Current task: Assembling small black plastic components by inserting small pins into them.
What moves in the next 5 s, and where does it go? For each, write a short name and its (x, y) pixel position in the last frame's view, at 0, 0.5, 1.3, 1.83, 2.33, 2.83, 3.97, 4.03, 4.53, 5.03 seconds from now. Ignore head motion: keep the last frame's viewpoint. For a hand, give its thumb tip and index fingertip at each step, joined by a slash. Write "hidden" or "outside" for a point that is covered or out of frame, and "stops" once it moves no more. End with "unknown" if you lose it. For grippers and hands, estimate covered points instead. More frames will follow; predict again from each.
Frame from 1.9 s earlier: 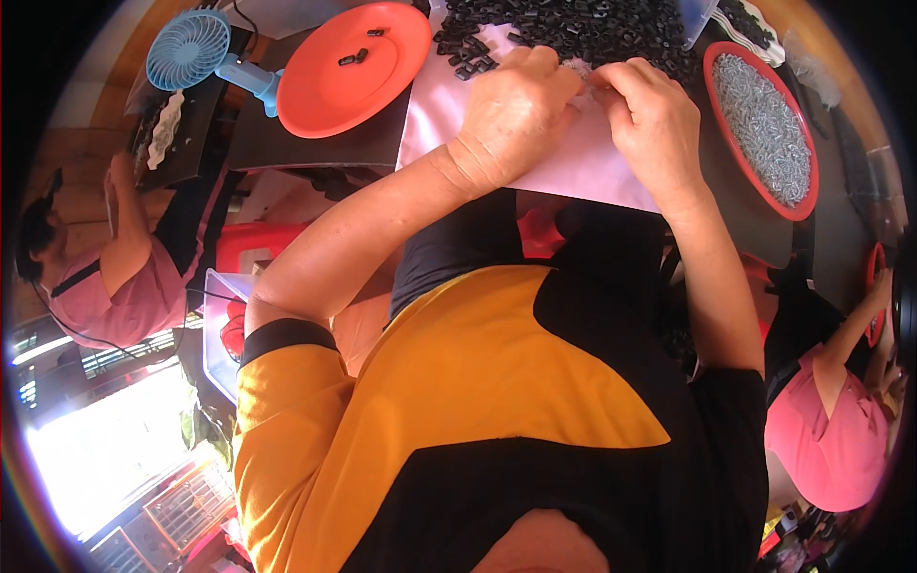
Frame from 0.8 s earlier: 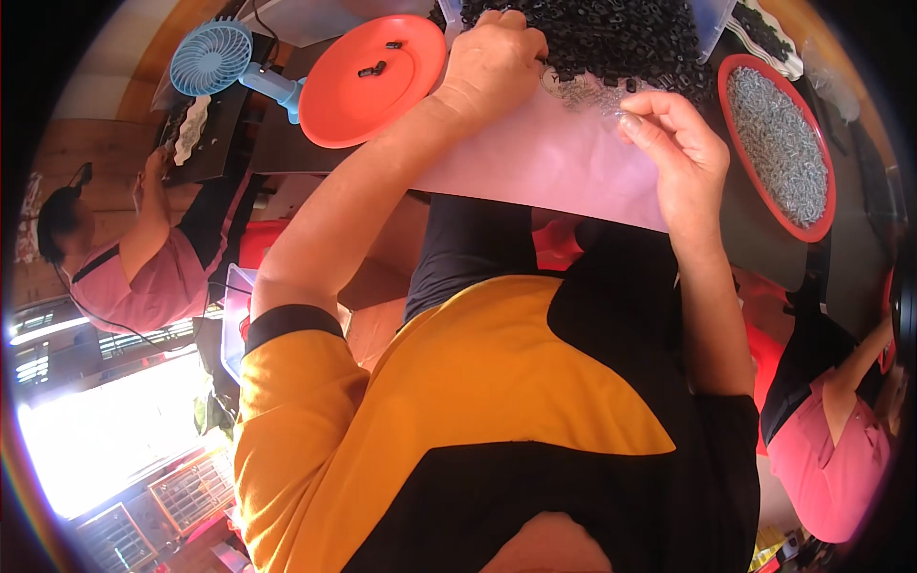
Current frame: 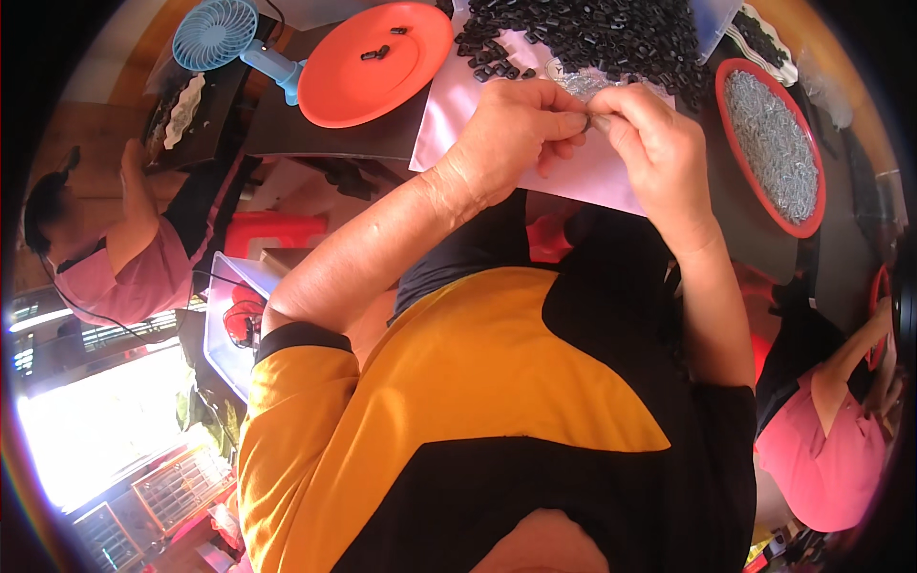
small black plastic component: (586, 123) (572, 120) (555, 133) (558, 137) (555, 136) (555, 130) (540, 102) stops
left hand: (579, 119)/(585, 119) (567, 129)/(573, 126) (552, 145)/(557, 138) (553, 151)/(555, 142) (553, 149)/(553, 141) (552, 146)/(554, 137) (534, 113)/(537, 105) stops
right hand: (608, 119)/(598, 106) (603, 119)/(589, 105) (592, 57)/(582, 49) (586, 48)/(569, 40) (552, 48)/(547, 44) (542, 50)/(542, 46) (573, 114)/(567, 108) (572, 111)/(561, 102) (558, 102)/(541, 93) (562, 106)/(543, 89)

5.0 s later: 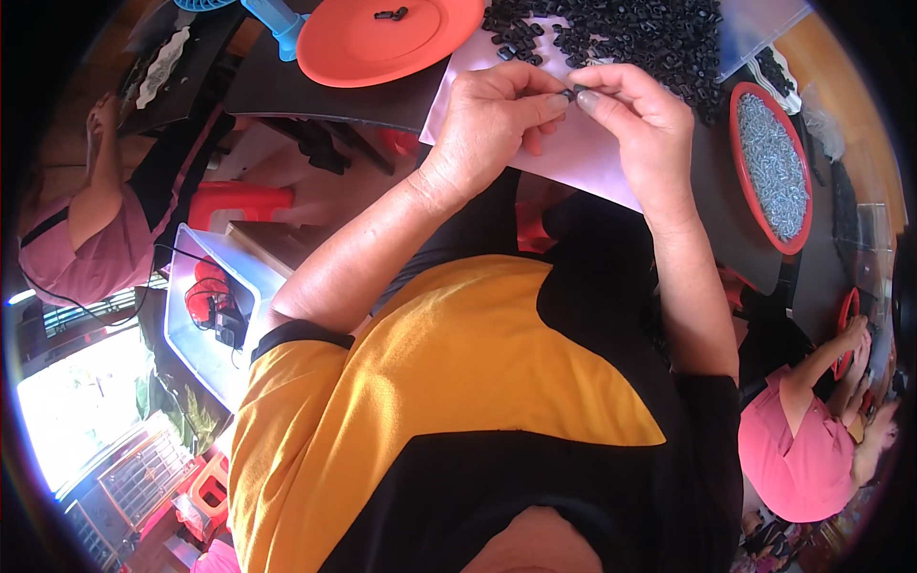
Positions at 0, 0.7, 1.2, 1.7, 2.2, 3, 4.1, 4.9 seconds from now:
left hand: (559, 103)/(562, 101) (560, 99)/(564, 100) (563, 102)/(566, 101) (564, 105)/(564, 105) (566, 107)/(567, 106) (562, 108)/(562, 108) (566, 112)/(566, 111) (573, 102)/(584, 98)
right hand: (588, 100)/(572, 79) (579, 86)/(572, 74) (582, 90)/(578, 74) (601, 98)/(574, 79) (596, 97)/(578, 70) (559, 116)/(559, 104) (590, 99)/(561, 88) (586, 108)/(567, 85)

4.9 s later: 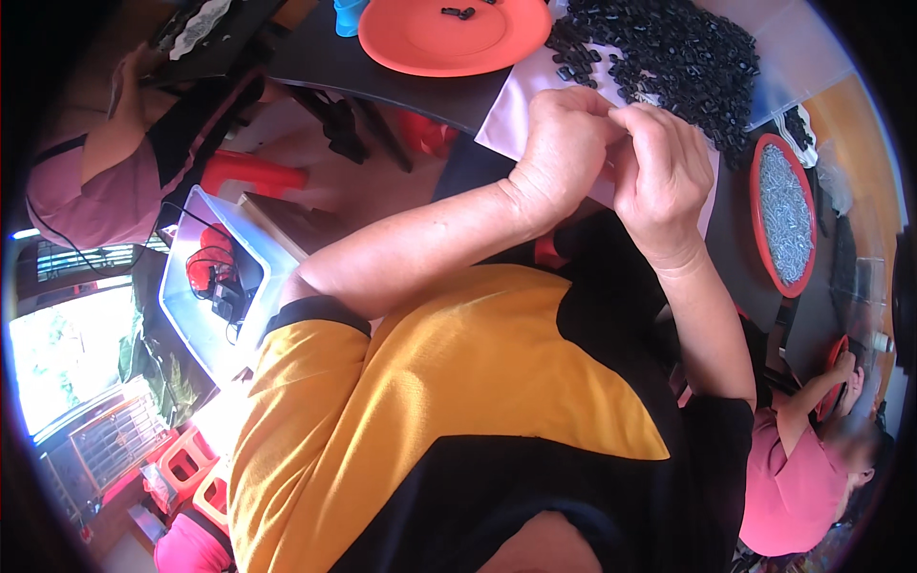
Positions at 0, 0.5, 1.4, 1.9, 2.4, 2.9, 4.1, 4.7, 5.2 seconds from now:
small metal pin: hidden hidden hidden hidden hidden (647, 101) (640, 123) (631, 117) (632, 113)
left hand: (619, 128)/(629, 126) (586, 89)/(588, 94) (622, 124)/(628, 121) (607, 123)/(617, 120) (618, 107)/(626, 101) (637, 106)/(641, 93) (566, 84)/(568, 73) (570, 93)/(565, 78) (599, 109)/(598, 100)
right hand: (632, 136)/(622, 112) (638, 140)/(645, 110) (794, 538)/(789, 561) (777, 343)/(771, 305) (682, 144)/(680, 131) (658, 100)/(648, 87) (658, 121)/(656, 97) (637, 123)/(635, 100) (646, 114)/(643, 90)

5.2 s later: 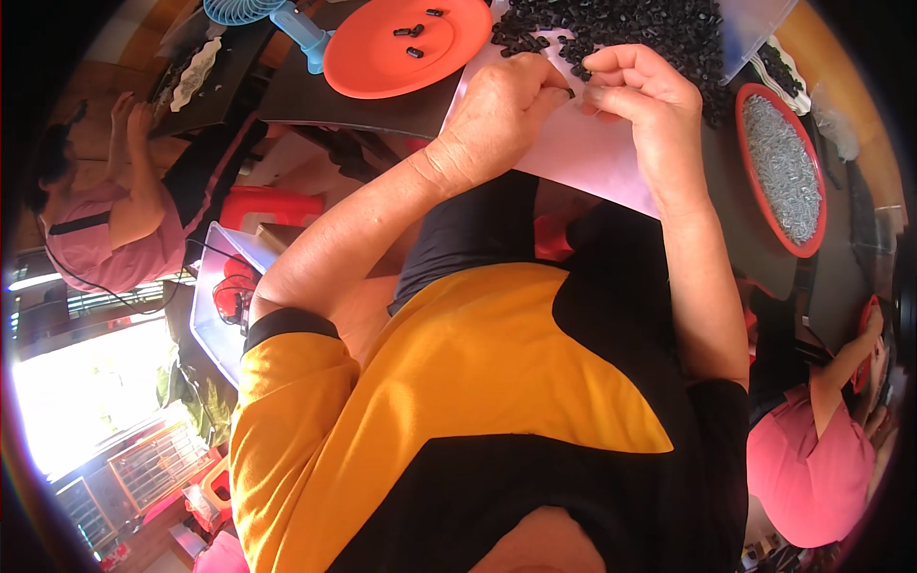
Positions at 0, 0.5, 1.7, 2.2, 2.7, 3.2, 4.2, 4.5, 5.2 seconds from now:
left hand: (555, 96)/(554, 87) (573, 104)/(573, 107) (569, 118)/(571, 115) (571, 117)/(572, 113) (569, 112)/(567, 111) (554, 100)/(560, 100) stops
right hand: (599, 89)/(590, 66) (592, 96)/(579, 68) (584, 47)/(583, 52) (576, 55)/(566, 49) (573, 53)/(564, 44) (582, 70)/(569, 65) (582, 92)/(565, 78) (586, 90)/(569, 83) (585, 84)/(559, 67)

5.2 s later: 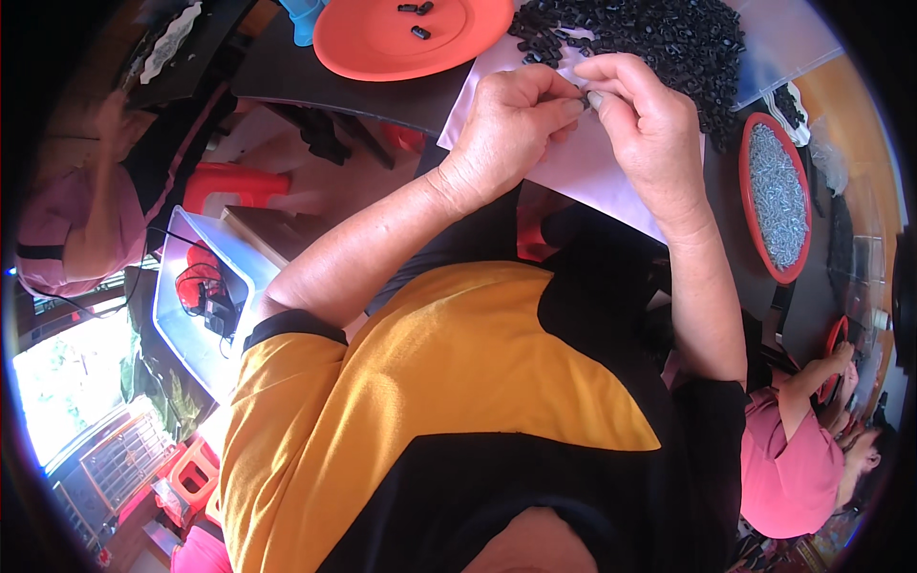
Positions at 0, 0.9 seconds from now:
right hand: (609, 95)/(588, 74) (595, 113)/(590, 99)

